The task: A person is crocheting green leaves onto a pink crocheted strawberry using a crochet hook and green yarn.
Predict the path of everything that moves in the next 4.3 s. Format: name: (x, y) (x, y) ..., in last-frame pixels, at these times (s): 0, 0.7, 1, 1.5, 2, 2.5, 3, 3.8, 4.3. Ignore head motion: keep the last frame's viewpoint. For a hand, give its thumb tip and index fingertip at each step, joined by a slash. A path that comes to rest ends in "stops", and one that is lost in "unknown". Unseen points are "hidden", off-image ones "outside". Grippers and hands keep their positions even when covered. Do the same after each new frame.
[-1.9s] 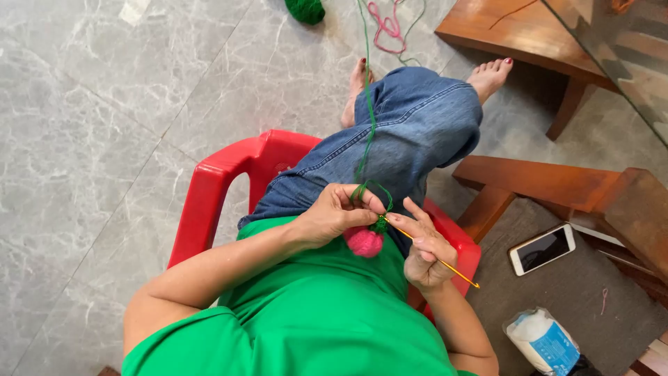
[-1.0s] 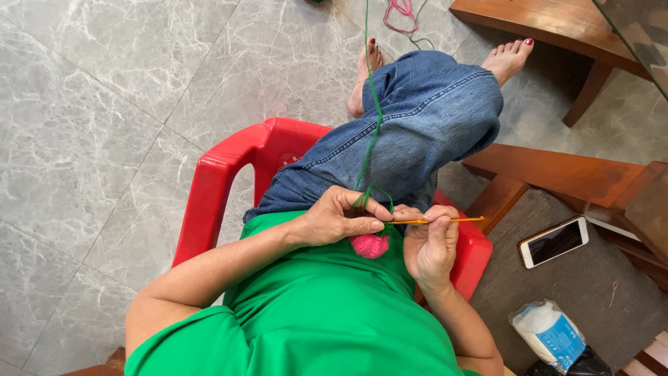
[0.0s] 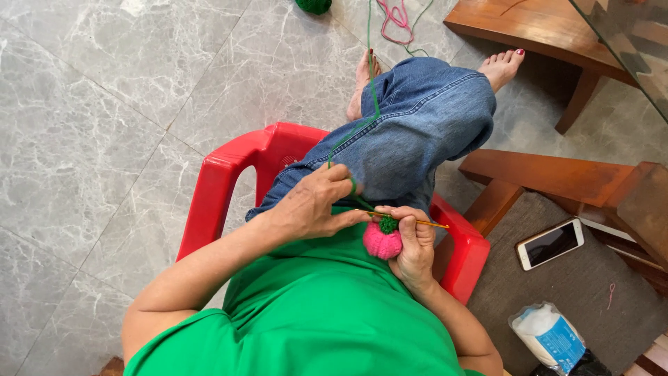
pink crocheted strawberry with green top: (383, 239) (441, 216) (445, 216) (436, 256) (421, 249) (414, 249) (409, 252) (421, 233) (416, 233)
gold crochet hook: (408, 219) (465, 214) (478, 235) (498, 256) (501, 264) (489, 292) (509, 281) (468, 271) (472, 269)
green yarn strand: (339, 170) (414, 164) (420, 158) (437, 180) (426, 180) (425, 182) (428, 200) (419, 169) (420, 172)
left hand: (367, 219)/(351, 200) (451, 240)/(432, 129) (453, 236)/(438, 132) (443, 270)/(471, 163) (441, 246)/(463, 169) (436, 246)/(467, 171) (428, 252)/(477, 204) (450, 239)/(450, 145) (447, 235)/(460, 155)
right hand: (411, 217)/(396, 214) (470, 226)/(461, 214) (460, 230)/(460, 220) (508, 274)/(488, 252) (509, 284)/(487, 262) (488, 302)/(477, 288) (519, 293)/(502, 277) (465, 277)/(458, 270) (466, 280)/(464, 270)

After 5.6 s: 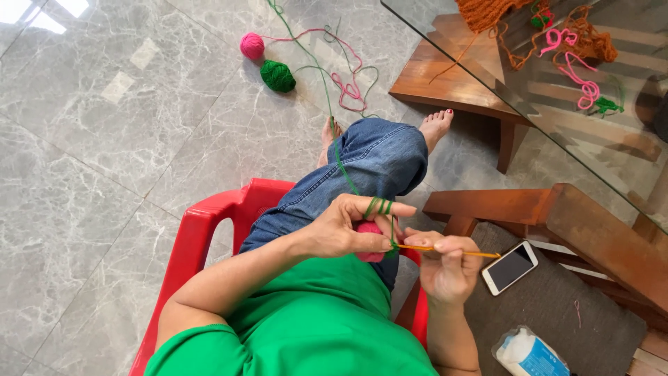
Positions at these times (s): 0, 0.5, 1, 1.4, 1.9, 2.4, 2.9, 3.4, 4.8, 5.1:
pink crocheted strawberry with green top: (371, 241) (379, 242) (372, 239) (363, 241) (355, 250) (369, 246) (375, 244) (367, 247) (416, 228) (415, 239)
gold crochet hook: (447, 251) (432, 249) (439, 254) (438, 267) (440, 273) (438, 255) (439, 247) (447, 265) (439, 235) (442, 242)
green yarn strand: (379, 206) (372, 201) (367, 192) (370, 196) (373, 205) (373, 203) (374, 202) (373, 201) (376, 211) (372, 204)
left hand: (393, 249)/(411, 211) (400, 242)/(403, 194) (394, 244)/(396, 182) (384, 244)/(398, 195) (373, 250)/(402, 220) (392, 259)/(406, 208) (397, 248)/(405, 199) (383, 246)/(399, 207) (403, 242)/(406, 218) (382, 212)/(391, 208)
right hand: (458, 254)/(437, 250) (439, 259)/(428, 249) (444, 262)/(431, 252) (436, 283)/(425, 268) (441, 281)/(430, 275) (447, 264)/(429, 255) (454, 255)/(438, 248) (452, 281)/(436, 270) (459, 236)/(442, 234) (458, 248)/(438, 244)

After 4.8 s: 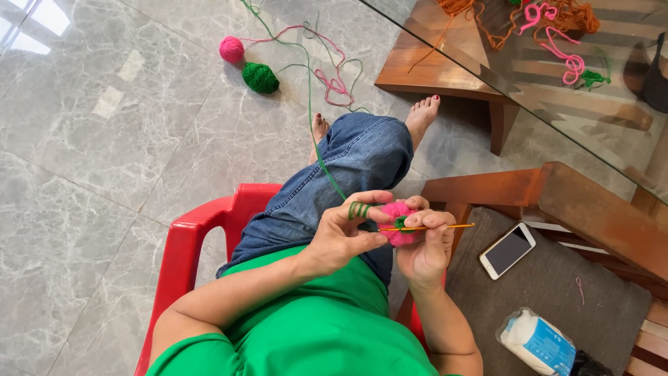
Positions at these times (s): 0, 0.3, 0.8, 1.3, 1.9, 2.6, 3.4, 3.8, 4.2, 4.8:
pink crocheted strawberry with green top: (401, 223) (400, 234) (385, 212) (350, 195) stops
gold crochet hook: (426, 228) (428, 235) (407, 230) (377, 198) (376, 200) (373, 192) stops
green yarn strand: (358, 210) (354, 203) (346, 194) (317, 184) (328, 183) (331, 181) (331, 174) (328, 178) (335, 171) (319, 177)
left hand: (387, 239)/(388, 215) (365, 210)/(375, 205) (369, 221)/(369, 190) (352, 211)/(339, 184) (345, 198)/(345, 178) (348, 189)/(346, 179) (352, 193)/(344, 180) (342, 186)/(345, 180) (354, 198)/(348, 178) (332, 194)/(331, 181)
right hand: (445, 227)/(428, 226) (443, 240)/(424, 237) (410, 232)/(400, 226) (361, 201)/(362, 197) (369, 201)/(374, 193) (361, 190)/(366, 191) stops

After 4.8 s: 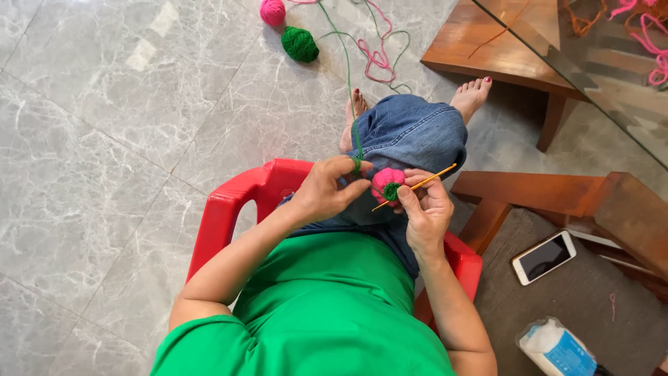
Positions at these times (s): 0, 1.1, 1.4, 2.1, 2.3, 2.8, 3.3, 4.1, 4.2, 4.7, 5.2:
pink crocheted strawberry with green top: (388, 186) (389, 187) (397, 185) (417, 206) (421, 219) (436, 228) (441, 230) (441, 243) (442, 244) (449, 233) (464, 232)
gold crochet hook: (414, 187) (417, 185) (427, 181) (460, 207) (462, 205) (491, 219) (478, 258) (491, 234) (494, 235) (494, 225) (517, 214)
green yarn strand: (357, 165) (364, 172) (370, 155) (389, 174) (394, 183) (414, 196) (419, 195) (431, 215) (432, 215) (425, 217) (421, 212)
left hand: (370, 185)/(370, 170) (368, 194)/(362, 184) (385, 199)/(374, 196) (406, 186)/(402, 190) (398, 185)/(409, 203) (431, 237)/(443, 197) (441, 234)/(437, 219) (445, 250)/(448, 236) (444, 265)/(452, 236) (449, 255)/(427, 240) (438, 231)/(448, 213)
right hand: (401, 185)/(406, 184) (408, 182)/(409, 185) (424, 177)/(420, 183) (443, 203)/(434, 199) (452, 202)/(442, 202) (480, 214)/(467, 216) (464, 240)/(461, 237) (490, 234)/(482, 225) (493, 233)/(485, 224) (495, 224)/(481, 216) (523, 211)/(510, 206)

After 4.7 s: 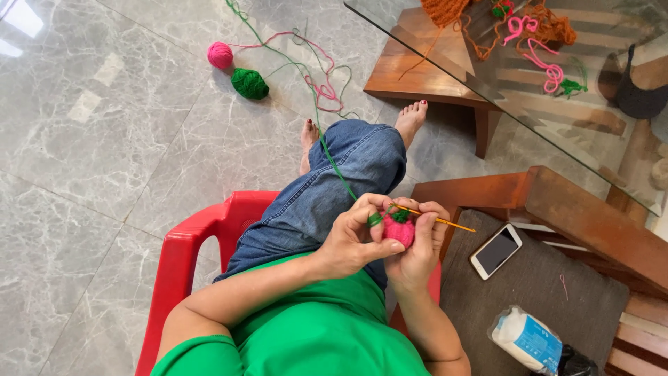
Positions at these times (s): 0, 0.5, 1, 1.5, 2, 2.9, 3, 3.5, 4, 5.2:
pink crocheted strawberry with green top: (398, 230) (412, 229) (426, 240) (419, 254) (415, 253) (401, 257) (400, 261) (391, 259) (393, 260) (389, 271)
gold crochet hook: (433, 217) (452, 206) (468, 217) (464, 232) (461, 258) (443, 269) (442, 252) (428, 278) (441, 259) (440, 270)
green yarn strand: (375, 218) (369, 213) (351, 217) (387, 208) (380, 211) (376, 198) (380, 193) (375, 194) (373, 193) (383, 203)
left hand: (399, 248)/(380, 239) (386, 228)/(391, 211) (348, 254)/(381, 231) (397, 254)/(413, 203) (414, 279)/(398, 190) (406, 284)/(390, 178) (402, 288)/(397, 177) (394, 284)/(395, 179) (396, 289)/(390, 178) (387, 299)/(405, 193)
right hand: (434, 216)/(422, 211) (455, 203)/(445, 201) (469, 214)/(457, 212) (458, 229)/(445, 229) (451, 253)/(445, 244) (425, 267)/(426, 260) (440, 255)/(436, 249) (412, 266)/(410, 269) (427, 253)/(425, 247) (430, 272)/(427, 266)

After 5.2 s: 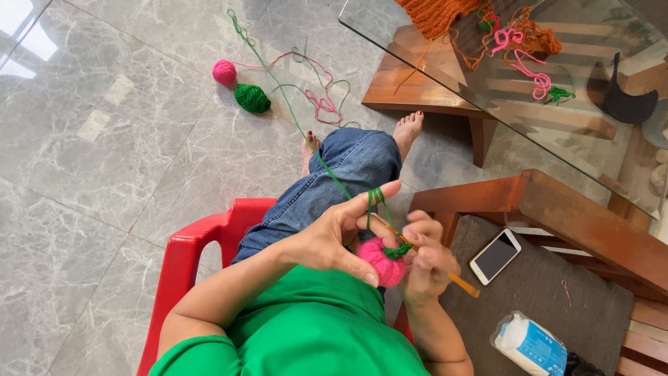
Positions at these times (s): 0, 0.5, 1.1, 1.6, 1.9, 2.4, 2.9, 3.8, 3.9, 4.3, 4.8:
pink crocheted strawberry with green top: (383, 261) (362, 257) (360, 251) (369, 243) (373, 254) (372, 256) (369, 254) (385, 249) (385, 249) (381, 253) (375, 266)
gold crochet hook: (432, 260) (436, 234) (445, 250) (414, 275) (413, 275) (427, 278) (443, 237) (436, 255) (434, 261) (415, 273) (450, 262)
green yarn strand: (376, 196) (369, 201) (368, 201) (362, 191) (368, 200) (368, 198) (368, 203) (360, 184) (362, 185) (356, 190) (363, 189)
left hand: (381, 287)/(397, 187) (361, 278)/(391, 194) (361, 276)/(386, 198) (378, 267)/(382, 180) (380, 276)/(392, 192) (368, 276)/(388, 195) (366, 272)/(390, 206) (388, 274)/(371, 164) (392, 274)/(376, 165) (392, 277)/(368, 168) (376, 290)/(375, 174)
right hand: (423, 262)/(419, 256) (438, 237)/(422, 236) (429, 255)/(415, 248) (389, 263)/(389, 254) (396, 266)/(399, 257) (414, 280)/(412, 264) (443, 239)/(427, 238) (424, 251)/(418, 239) (419, 258)/(415, 245) (396, 256)/(396, 254) (446, 266)/(428, 256)

